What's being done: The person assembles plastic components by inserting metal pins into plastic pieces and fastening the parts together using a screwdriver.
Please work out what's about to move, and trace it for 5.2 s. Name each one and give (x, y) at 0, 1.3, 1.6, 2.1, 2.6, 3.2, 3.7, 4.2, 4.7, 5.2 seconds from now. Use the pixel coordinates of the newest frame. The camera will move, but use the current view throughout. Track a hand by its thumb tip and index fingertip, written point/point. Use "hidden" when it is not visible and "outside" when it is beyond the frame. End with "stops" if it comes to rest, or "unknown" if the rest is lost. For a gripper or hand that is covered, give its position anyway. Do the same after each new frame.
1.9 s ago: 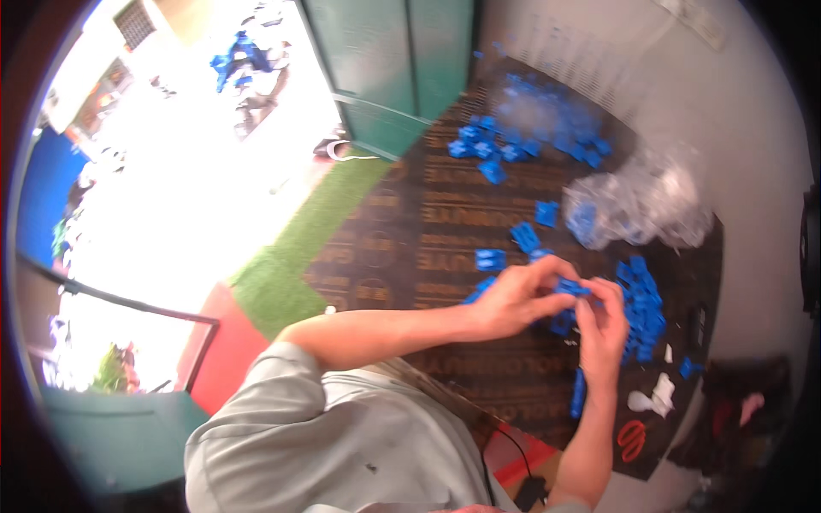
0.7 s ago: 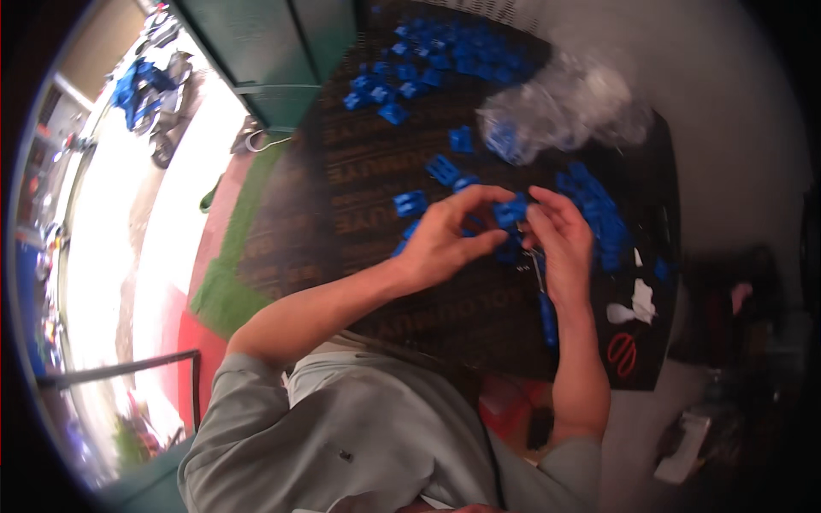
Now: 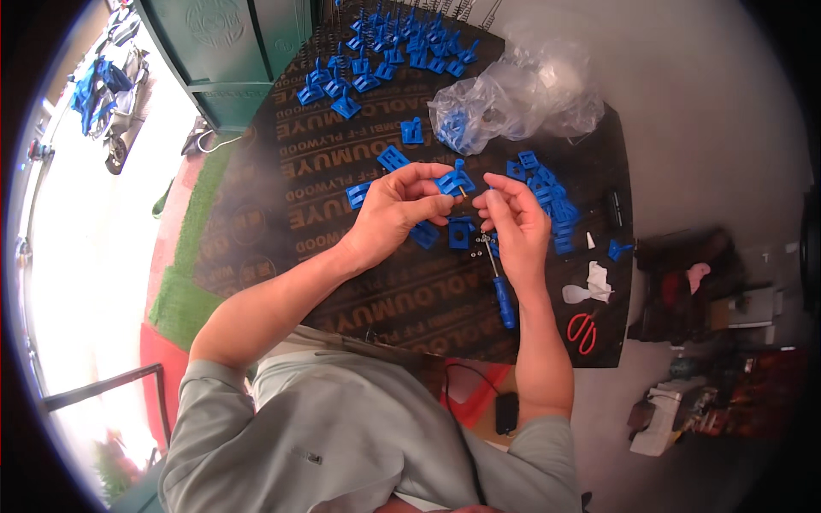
blue plastic clamp assembly with brass screw: (454, 181) (420, 144) stops
blue-handled screwdriver: (500, 289) (495, 188) (481, 194) (479, 196) (475, 196) (475, 195) (471, 194) stops
left hand: (448, 199)/(451, 172) (419, 161)/(415, 141) (417, 165)/(412, 145) (416, 165)/(411, 143) (419, 168)/(413, 144) stops
right hand: (489, 195)/(486, 178) (508, 204)/(516, 187) (497, 215)/(506, 197) (488, 217)/(496, 201) (485, 216)/(493, 200) (483, 218)/(492, 200) (479, 218)/(491, 198) (476, 218)/(485, 197) (480, 217)/(489, 198) (484, 216)/(498, 209)

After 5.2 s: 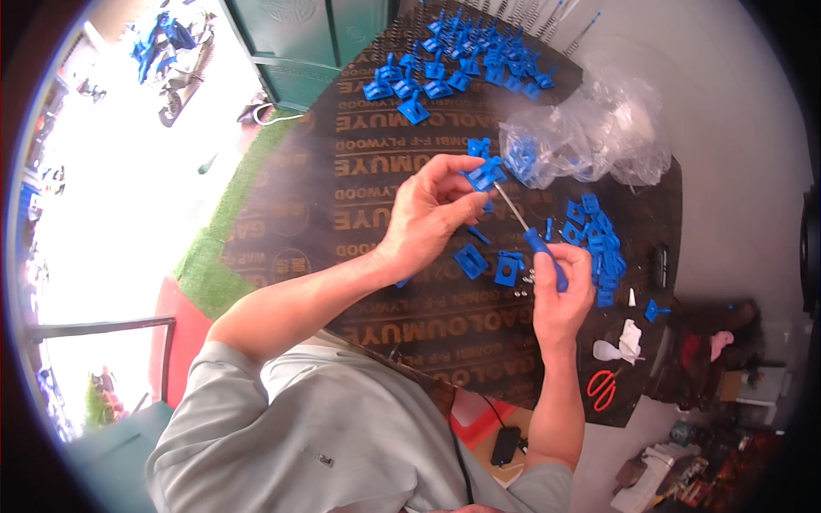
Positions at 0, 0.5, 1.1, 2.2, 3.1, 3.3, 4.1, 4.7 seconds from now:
left hand: (485, 197)/(481, 167) (490, 205)/(487, 171) (483, 202)/(482, 167) (481, 198)/(480, 166) (468, 193)/(466, 159) (466, 194)/(464, 161) (479, 201)/(477, 166) (481, 203)/(480, 171)
right hand: (539, 257)/(554, 252) (548, 257)/(558, 252) (534, 260)/(549, 246) (543, 261)/(554, 244) (521, 256)/(539, 248) (517, 259)/(537, 247) (531, 260)/(541, 254) (530, 261)/(547, 248)

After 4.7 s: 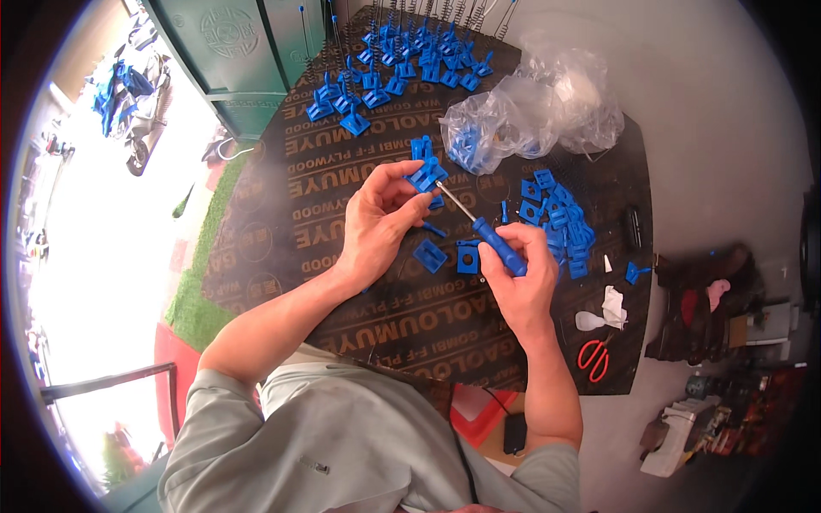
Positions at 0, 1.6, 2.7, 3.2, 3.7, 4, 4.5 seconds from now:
right hand: (485, 245)/(501, 229) (489, 243)/(500, 227) (500, 238)/(508, 226) stops

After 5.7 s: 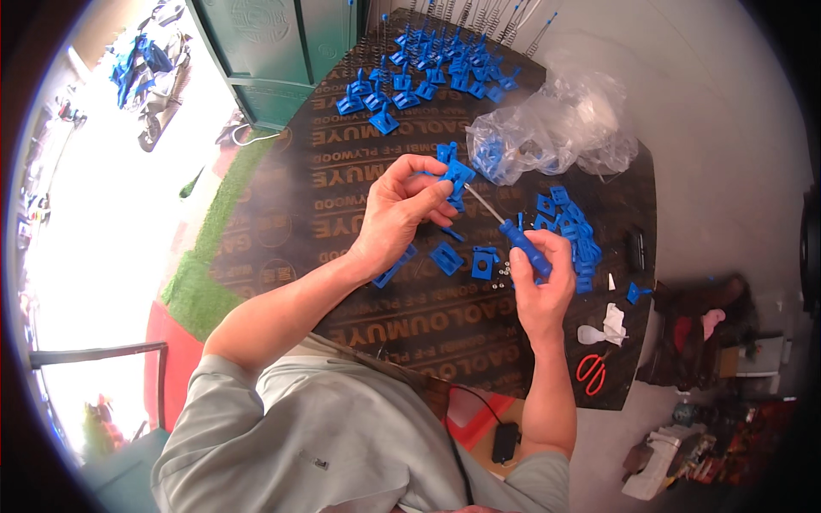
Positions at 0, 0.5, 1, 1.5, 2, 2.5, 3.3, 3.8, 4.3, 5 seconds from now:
blue plastic clamp assembly with brass screw: (457, 177) (456, 180) (454, 185) (451, 190) (450, 190) (455, 192) (465, 202) (455, 200) stops
blue-handled screwdriver: (507, 227) (510, 225) (505, 230) (508, 230) (506, 228) (514, 226) (524, 230) (511, 238) (504, 242) (502, 243)
left hand: (446, 186)/(444, 173) (449, 190)/(444, 175) (446, 196)/(440, 181) (444, 198)/(439, 184) (442, 198)/(440, 177) (450, 204)/(454, 176) (458, 213)/(470, 190) (453, 202)/(461, 194) (449, 200)/(455, 191) (450, 198)/(457, 186)
right hand: (520, 247)/(528, 237) (527, 246)/(536, 232) (523, 248)/(527, 241) (522, 247)/(529, 235) (518, 247)/(523, 231) (528, 244)/(534, 226) (537, 247)/(539, 228) (523, 255)/(529, 233) (512, 258)/(517, 234) (506, 259)/(513, 233)

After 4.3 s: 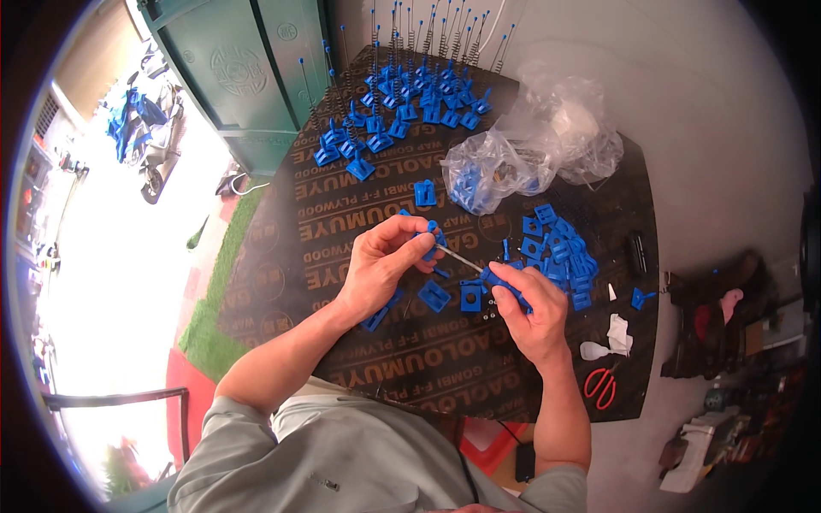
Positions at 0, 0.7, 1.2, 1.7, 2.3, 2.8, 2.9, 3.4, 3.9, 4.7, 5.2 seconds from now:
blue plastic clamp assembly with brass screw: (432, 239) (431, 236) (431, 235) (429, 235) (432, 232) (435, 237) (434, 238) (435, 236) (436, 237) (460, 268) (467, 284)
blue-handled screwdriver: (486, 274) (485, 275) (484, 276) (483, 277) (485, 276) (486, 277) (486, 278) (486, 276) (487, 276) (516, 276) (508, 281)
left hand: (426, 240)/(433, 230) (427, 239)/(434, 225) (426, 238)/(434, 225) (425, 238)/(433, 219) (420, 238)/(429, 218) (419, 238)/(428, 225) (419, 238)/(428, 224) (419, 237)/(429, 225) (420, 239)/(430, 226) (453, 279)/(459, 238) (462, 298)/(468, 260)
right hand: (496, 289)/(497, 266) (491, 291)/(493, 265) (490, 290)/(491, 265) (489, 292)/(493, 265) (491, 290)/(495, 264) (490, 292)/(493, 265) (490, 291)/(493, 266) (496, 289)/(491, 267) (498, 286)/(490, 266) (480, 293)/(492, 269) (482, 285)/(489, 281)

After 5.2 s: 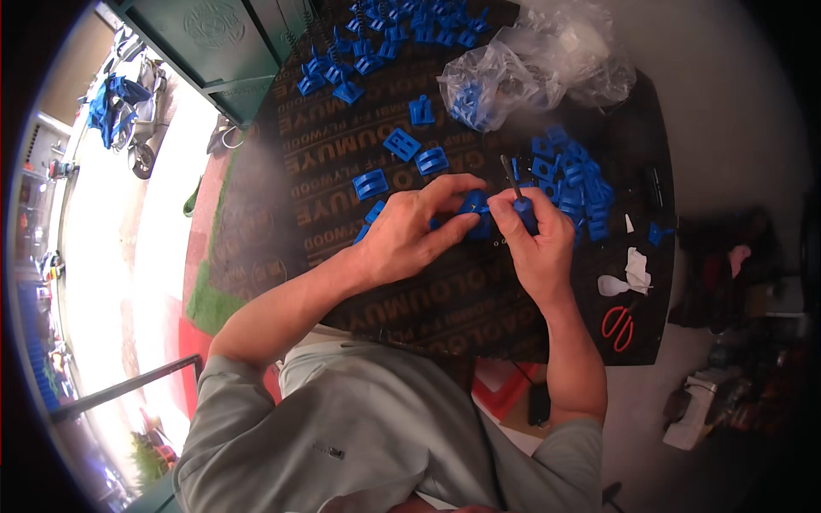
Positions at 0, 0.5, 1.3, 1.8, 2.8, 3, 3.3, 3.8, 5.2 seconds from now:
blue plastic clamp assembly with brass screw: (475, 206) (482, 212) (477, 212) (477, 211) (477, 218) (477, 220) (474, 216) (473, 217) (427, 159)
blue-handled screwdriver: (521, 203) (534, 196) (513, 207) (511, 219) (521, 213) (517, 217) (517, 211) (516, 210) (491, 208)
left hand: (470, 223)/(474, 180) (480, 231)/(486, 187) (473, 231)/(487, 198) (475, 224)/(493, 210) (474, 230)/(493, 217) unknown
right hand: (491, 206)/(499, 203) (506, 197)/(504, 205) (487, 215)/(495, 197) (486, 220)/(495, 202) (496, 220)/(492, 212) (494, 223)/(491, 213) (495, 219)/(488, 213) (494, 217)/(483, 214) (485, 221)/(499, 185)

